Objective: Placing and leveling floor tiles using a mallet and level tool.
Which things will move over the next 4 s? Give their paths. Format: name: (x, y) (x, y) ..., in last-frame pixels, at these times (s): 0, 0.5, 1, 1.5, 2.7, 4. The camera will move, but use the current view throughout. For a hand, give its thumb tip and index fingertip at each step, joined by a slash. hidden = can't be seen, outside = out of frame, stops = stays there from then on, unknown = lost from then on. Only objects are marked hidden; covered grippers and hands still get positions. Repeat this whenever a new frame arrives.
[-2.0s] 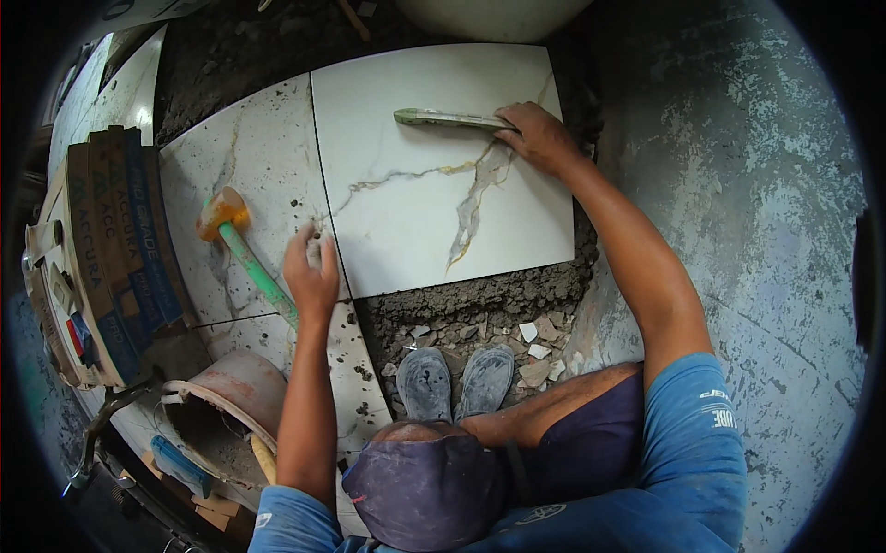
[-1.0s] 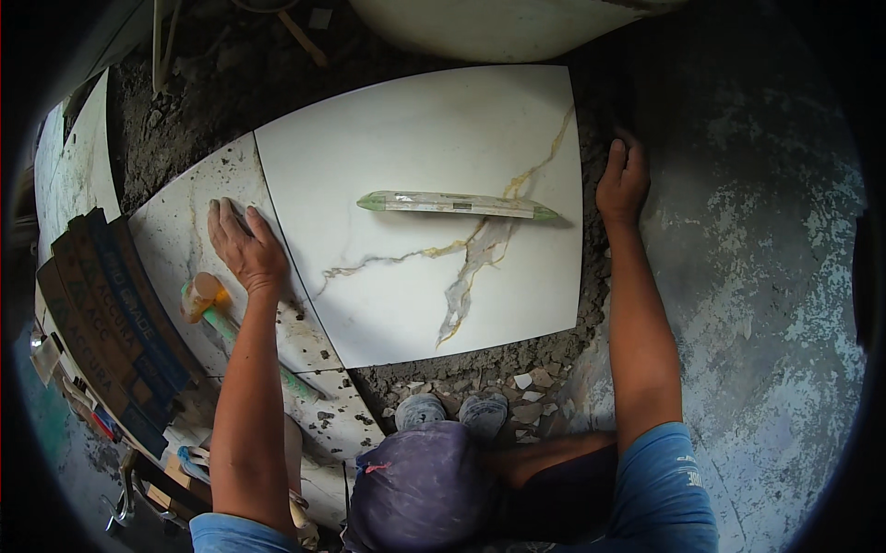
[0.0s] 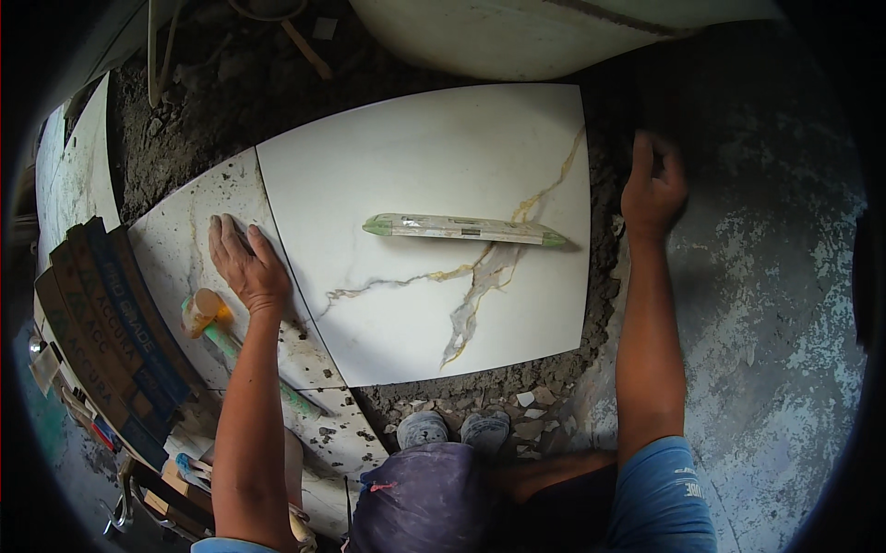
spirit level with green ends: (467, 228) (467, 228) (465, 227) (475, 224) (480, 218) (446, 130)
right hand: (639, 139)/(641, 138) (547, 178)/(551, 159) (511, 257)/(505, 213) (548, 249)/(553, 221) (557, 227)/(559, 193) (500, 146)/(493, 111)

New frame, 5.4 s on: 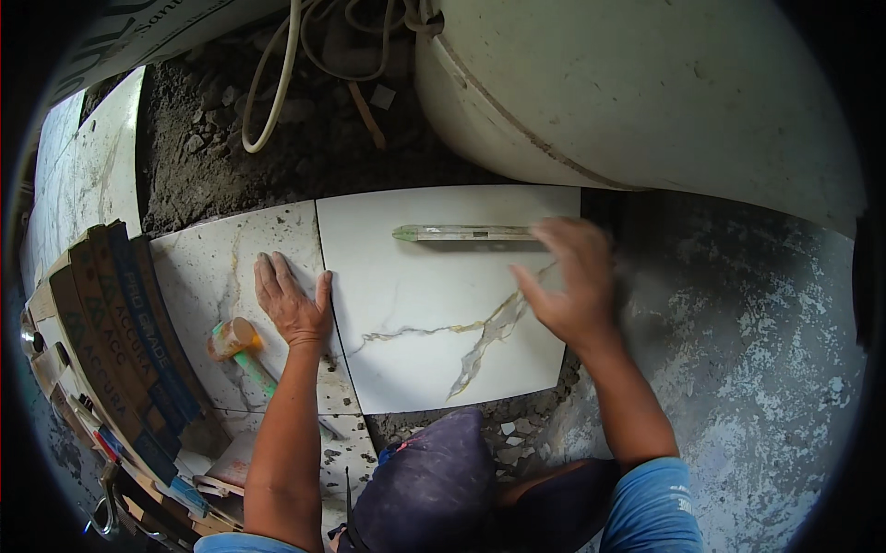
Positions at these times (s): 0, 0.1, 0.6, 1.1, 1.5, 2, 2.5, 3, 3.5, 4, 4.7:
spirit level with green ends: (473, 232) (473, 232) (464, 309) (466, 318) (469, 321) (469, 321) (469, 321) (469, 321) (478, 322) (324, 349) (240, 427)
rubber mallet with orange head and green handle: (257, 373) (257, 373) (257, 373) (257, 373) (257, 373) (257, 373) (257, 373) (257, 373) (257, 373) (257, 373) (314, 332)
left hand: (325, 274)/(273, 253) (325, 273)/(274, 251) (326, 264)/(273, 245) (320, 257)/(266, 239) (318, 255)/(264, 237) unknown
right hand: (522, 270)/(536, 228) (507, 257)/(516, 219) (493, 338)/(496, 320) (483, 348)/(500, 313) (530, 312)/(544, 288) (560, 281)/(568, 276) (561, 278)/(569, 275) (504, 369)/(523, 335) (497, 353)/(513, 326) (356, 369)/(364, 355) (321, 360)/(332, 343)

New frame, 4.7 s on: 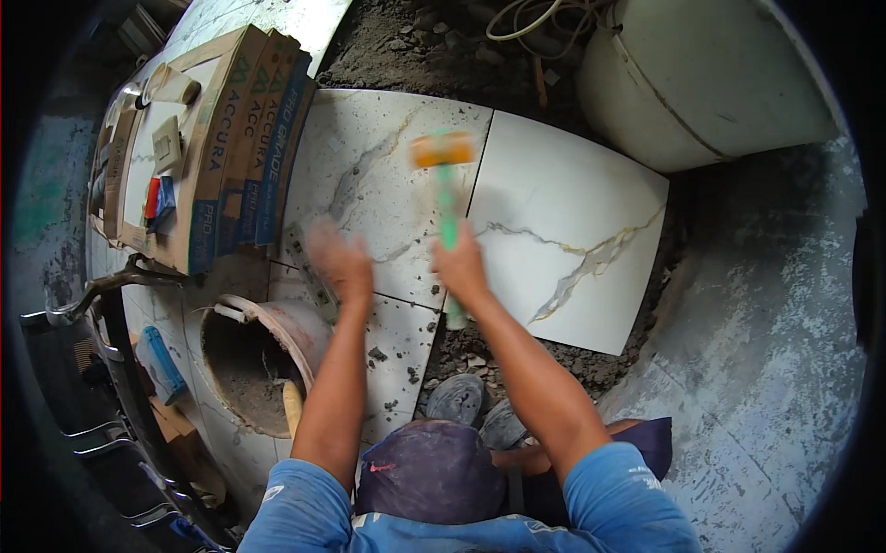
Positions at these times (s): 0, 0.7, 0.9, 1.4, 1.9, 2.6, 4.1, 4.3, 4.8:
rubber mallet with orange head and green handle: (447, 207) (556, 210) (624, 182) (583, 309) (628, 341) (641, 240) (618, 279) (618, 266) (626, 286)
left hand: (367, 242)/(334, 225) (506, 279)/(485, 230) (481, 278)/(484, 211) (471, 271)/(490, 197) (457, 268)/(479, 195) (461, 269)/(481, 196) unknown
right hand: (436, 238)/(450, 233) (554, 232)/(567, 233) (609, 209)/(615, 218) (561, 328)/(571, 326) (598, 357)/(609, 358) (631, 256)/(642, 260) (603, 309)/(618, 305) (608, 297)/(623, 291) (616, 316)/(633, 308)

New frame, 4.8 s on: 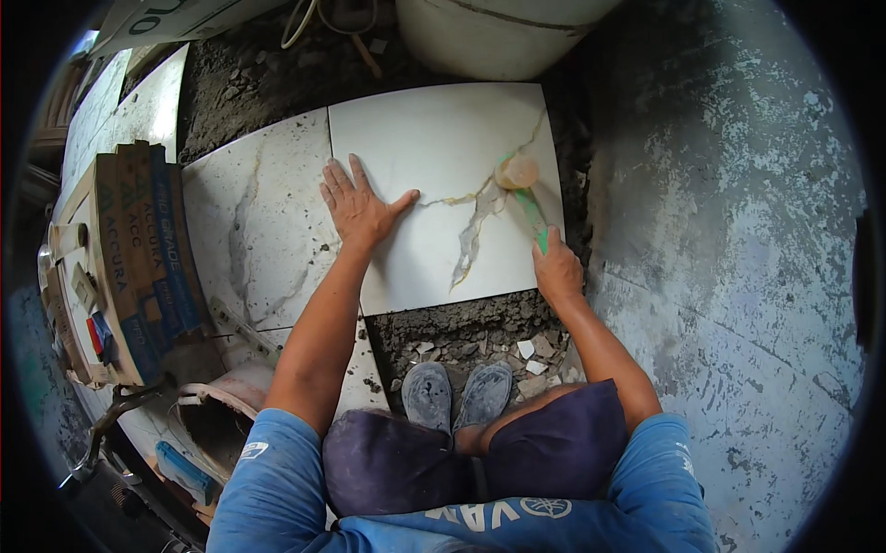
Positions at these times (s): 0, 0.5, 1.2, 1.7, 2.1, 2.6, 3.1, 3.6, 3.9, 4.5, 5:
spirit level with green ends: (244, 332) (244, 332) (244, 332) (244, 332) (244, 332) (244, 332) (244, 332) (244, 332) (244, 332) (244, 332) (273, 261)
rubber mallet with orange head and green handle: (532, 212) (558, 188) (557, 163) (543, 249) (532, 259) (531, 254) (508, 270) (526, 226) (545, 189) (565, 189) (562, 186)
left hand: (414, 194)/(348, 158) (413, 195)/(348, 158) (418, 192)/(355, 156) (367, 297)/(354, 222) (367, 303)/(358, 225) (371, 316)/(365, 236) (371, 318)/(365, 238) (392, 221)/(355, 178) (380, 199)/(340, 171) (360, 301)/(350, 307) (286, 260)/(271, 256)
right hand: (538, 245)/(554, 230) (555, 224)/(574, 211) (558, 197)/(573, 187) (549, 277)/(565, 263) (542, 286)/(555, 267) (539, 288)/(553, 270) (519, 304)/(532, 289) (523, 258)/(536, 248) (542, 225)/(553, 213) (554, 223)/(566, 215) (551, 215)/(563, 212)

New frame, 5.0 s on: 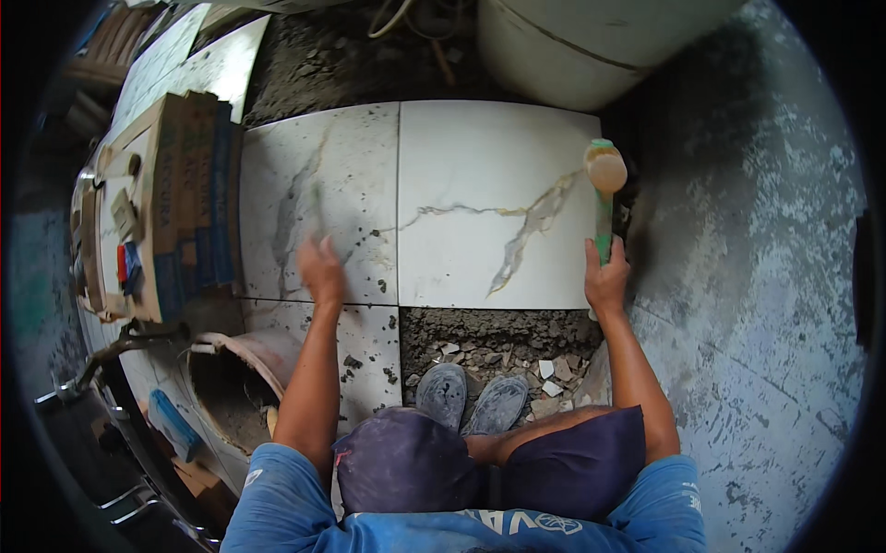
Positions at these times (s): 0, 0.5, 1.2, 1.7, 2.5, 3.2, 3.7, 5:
spirit level with green ends: (317, 235) (506, 206) (502, 211) (502, 211) (502, 211) (504, 209) stops
rubber mallet with orange head and green handle: (604, 214) (622, 214) (637, 213) (627, 214) (602, 217) (605, 214) hidden (603, 214)
left hand: (328, 238)/(314, 232) (496, 219)/(499, 196) (388, 170)/(362, 144) (390, 172)/(364, 142) (412, 192)/(398, 155) (444, 203)/(453, 182) (445, 207)/(450, 184) (457, 181)/(470, 173)
right hand: (590, 240)/(601, 239) (604, 237)/(614, 244) (614, 240)/(617, 244) (609, 240)/(611, 243) (590, 240)/(590, 251) (593, 239)/(589, 247) unknown

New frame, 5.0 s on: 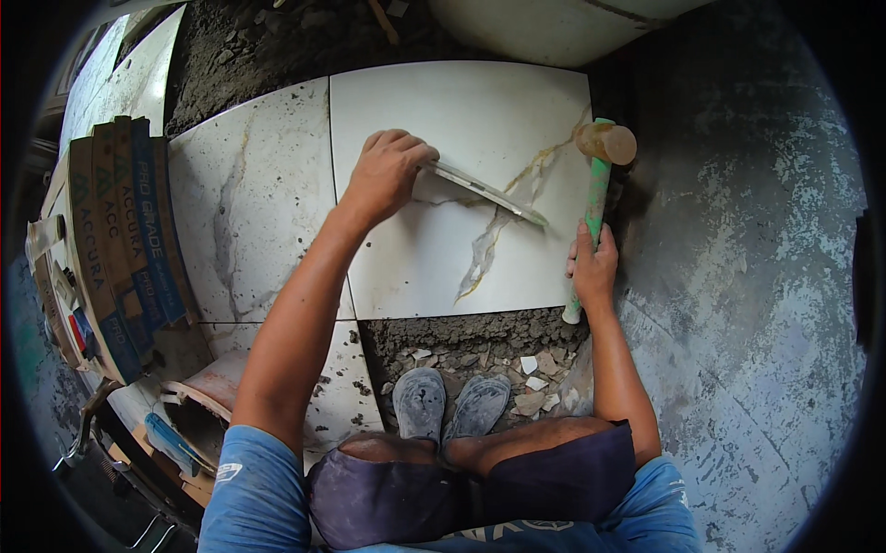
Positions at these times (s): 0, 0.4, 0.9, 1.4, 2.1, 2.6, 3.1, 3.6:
left hand: (413, 165)/(428, 154) (416, 156)/(438, 136) (341, 156)/(328, 123) (340, 166)/(333, 137) stops
right hand: (580, 222)/(579, 236) (582, 222)/(581, 237) (583, 225)/(586, 235) (585, 227)/(602, 215) (514, 245)/(537, 218) (521, 237)/(531, 221) stops

